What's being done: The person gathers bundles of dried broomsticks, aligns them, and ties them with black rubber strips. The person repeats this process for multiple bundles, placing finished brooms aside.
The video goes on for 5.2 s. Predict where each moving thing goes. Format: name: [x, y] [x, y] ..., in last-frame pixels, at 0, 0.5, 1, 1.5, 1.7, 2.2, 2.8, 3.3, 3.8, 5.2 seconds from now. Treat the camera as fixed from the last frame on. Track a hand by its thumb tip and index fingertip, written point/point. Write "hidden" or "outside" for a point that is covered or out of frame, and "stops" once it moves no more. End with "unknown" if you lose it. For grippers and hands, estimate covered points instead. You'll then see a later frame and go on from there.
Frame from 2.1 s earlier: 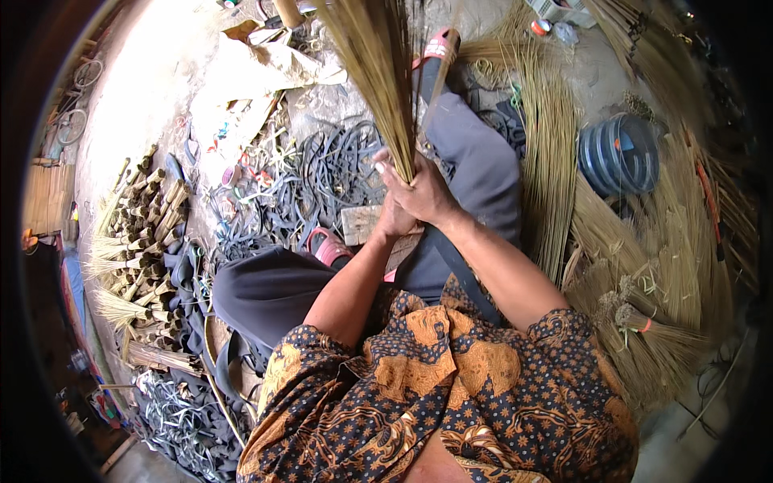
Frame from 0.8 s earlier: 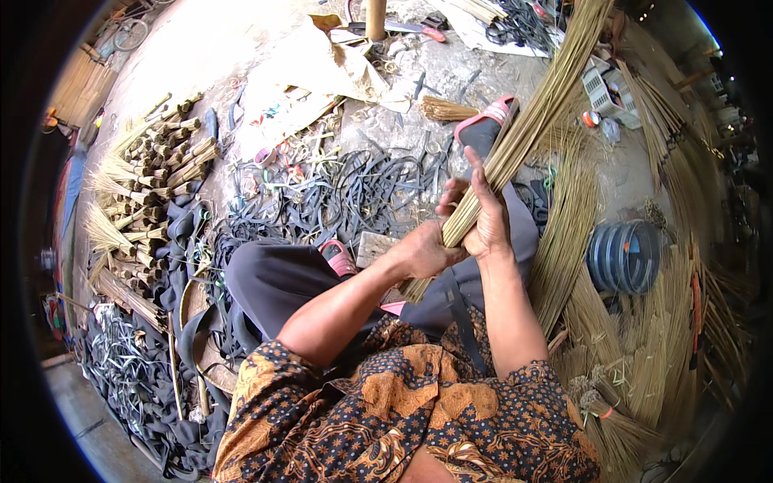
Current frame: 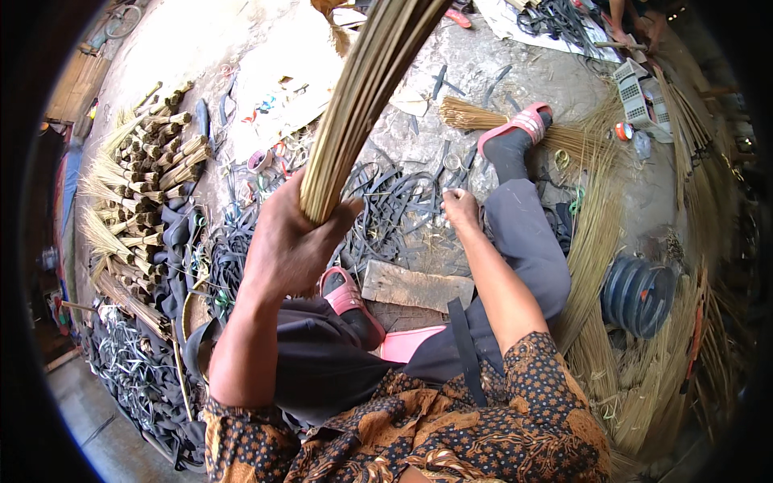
bundle of dried broomsticks: [362, 91] [351, 98] [345, 91] [460, 88] [487, 125] [496, 138] [549, 317] [518, 183] [496, 169] [541, 171]
black rubber strip: hidden hidden [439, 172] [419, 292] [370, 221] [391, 231] [443, 324] [430, 240] [417, 228] [417, 266]
left hand: [358, 206]/[339, 198] [340, 206]/[327, 193] [329, 203]/[311, 197] [355, 207]/[332, 197] [366, 212]/[351, 204] [376, 220]/[358, 197] [434, 375]/[421, 357] [425, 248]/[417, 235] [408, 234]/[405, 216] [432, 302]/[428, 282]
right hand: [442, 188]/[443, 196] [431, 181]/[435, 187] [438, 178]/[436, 172] [429, 256]/[418, 255] [399, 258]/[390, 261] [415, 275]/[403, 276] [446, 280]/[450, 273] [436, 247]/[443, 235] [426, 254]/[418, 254] [430, 297]/[421, 266]

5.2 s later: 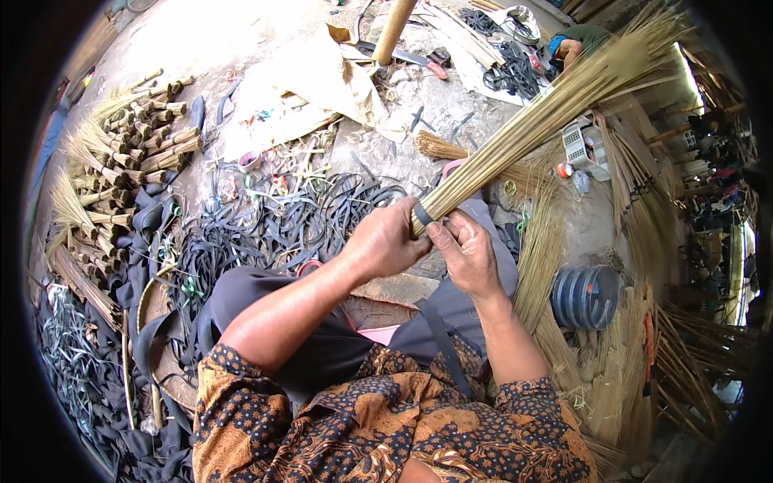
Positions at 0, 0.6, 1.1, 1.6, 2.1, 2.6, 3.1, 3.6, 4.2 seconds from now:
bundle of dried broomsticks: [507, 145] [515, 164] [487, 134] [540, 192] [532, 168] [491, 144] [454, 124] [469, 117] [393, 99]
black rubber strip: [422, 214] [431, 209] [418, 199] [443, 249] [432, 221] [427, 202] [429, 167] [435, 170] [404, 150]
left hand: [430, 248]/[425, 235] [432, 243]/[424, 212] [413, 205]/[388, 197] [457, 239]/[449, 262] [438, 232]/[416, 223] [438, 215]/[415, 209] [432, 170]/[434, 177] [444, 179]/[440, 183] [421, 130]/[414, 135]
right hand: [436, 229]/[426, 211] [441, 215]/[430, 209] [443, 229]/[434, 241] [458, 238]/[450, 236] [461, 208]/[442, 181] [454, 212]/[461, 210] [438, 195]/[454, 187] [459, 182]/[470, 174] [417, 247]/[431, 222]

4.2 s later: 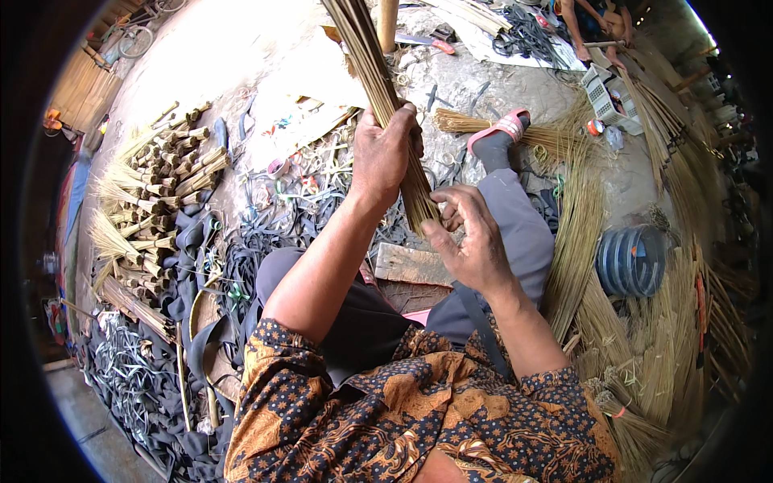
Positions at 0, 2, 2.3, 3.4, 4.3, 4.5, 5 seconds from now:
bundle of dried broomsticks: [377, 85] [461, 128] [380, 129] [366, 106] [114, 119] hidden hidden
black rubber strip: [400, 130] hidden hidden [435, 230] hidden hidden hidden
left hand: [410, 108]/[407, 114] [458, 250]/[459, 237] [455, 228]/[454, 241] [438, 173]/[426, 192] [168, 150]/[176, 157] unknown
right hand: [427, 224]/[439, 198] [450, 222]/[456, 213] [449, 242]/[475, 185] [481, 250]/[486, 228] [514, 255]/[513, 253] [514, 252]/[511, 249] [577, 266]/[574, 262]

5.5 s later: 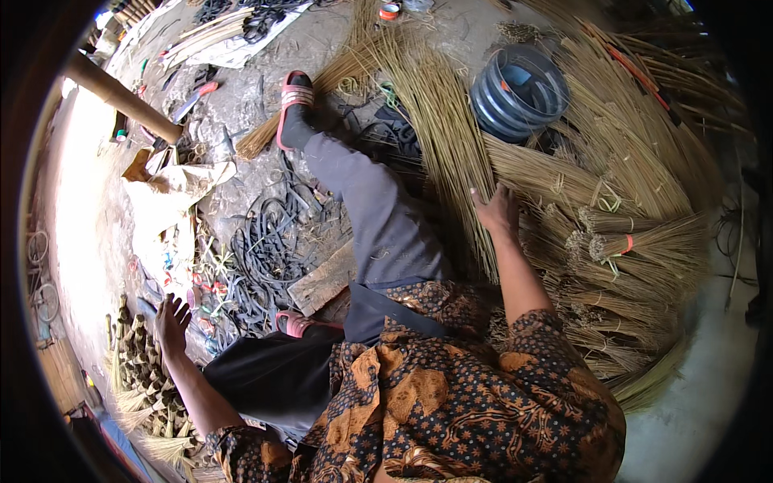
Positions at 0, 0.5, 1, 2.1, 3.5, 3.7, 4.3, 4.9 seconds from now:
bundle of dried broomsticks: hidden [456, 149] [467, 153] [453, 144] [490, 140] [442, 131] [175, 119] [258, 173]
left hand: [164, 297]/[170, 293] [165, 298]/[170, 295] [166, 297]/[171, 294] [166, 296]/[172, 292] [435, 159]/[422, 159] [464, 180]/[469, 173] [257, 113]/[245, 106] [324, 244]/[317, 229]
right hand: [473, 192]/[503, 182] [459, 199]/[490, 184] [474, 196]/[499, 186] [463, 199]/[472, 193] [488, 234]/[484, 230] [459, 237]/[454, 223] [154, 123]/[196, 32] [268, 258]/[264, 251]

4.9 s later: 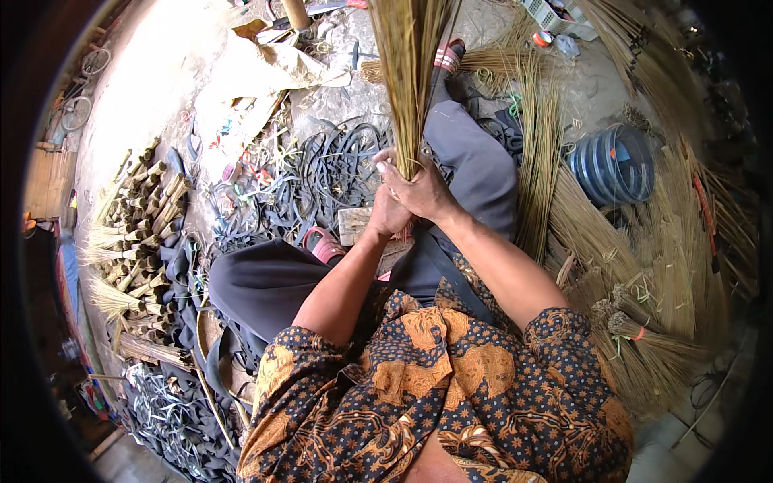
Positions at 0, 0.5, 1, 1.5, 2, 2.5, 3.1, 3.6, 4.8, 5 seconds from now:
bundle of dried broomsticks: [408, 91] [447, 92] [414, 98] [429, 94] [484, 80] [446, 80] [409, 91] [311, 86] [462, 50] [437, 53]
left hand: [420, 188]/[419, 172] [433, 179]/[431, 155] [430, 193]/[429, 171] [429, 194]/[429, 177] [440, 208]/[433, 201] [450, 210]/[441, 207] [427, 193]/[422, 194] [366, 137]/[361, 150] [406, 191]/[392, 177] [364, 163]/[354, 151]
right hand: [378, 166]/[375, 158] [387, 151]/[384, 136] [386, 164]/[383, 157] [394, 172]/[393, 169] [431, 119]/[426, 108] [409, 122]/[395, 118] [385, 133]/[389, 122] [374, 276]/[375, 272] [398, 103]/[392, 118] [403, 94]/[381, 99]

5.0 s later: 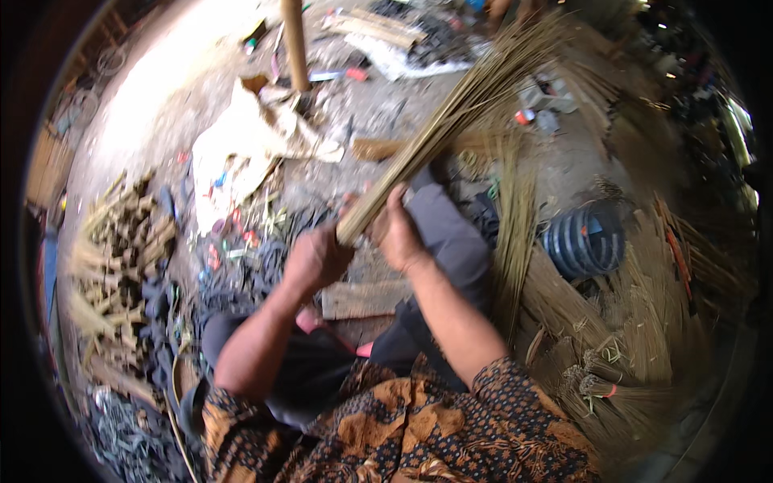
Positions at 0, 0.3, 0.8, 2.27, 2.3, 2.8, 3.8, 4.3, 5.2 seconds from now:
bundle of dried broomsticks: [423, 147] [341, 128] [278, 150] [352, 131] [354, 131] [365, 141] [437, 230] [391, 149] [371, 127]
black rubber strip: hidden hidden [389, 220] [305, 205] [303, 206] [311, 217] [354, 295] [332, 240] [323, 236]
left hand: [350, 248]/[342, 235] [304, 214]/[291, 206] [267, 215]/[253, 214] [299, 220]/[283, 218] [300, 219]/[285, 216] [309, 223]/[290, 199] [361, 337]/[358, 328] [343, 253]/[330, 248] [316, 229]/[309, 218]
right hand: [390, 187]/[369, 186] [390, 223]/[390, 228] [383, 231]/[388, 231] [325, 224]/[320, 229] [320, 224]/[316, 230] [312, 223]/[314, 238] [355, 270]/[353, 255] [332, 233]/[345, 230] [334, 263]/[333, 270]

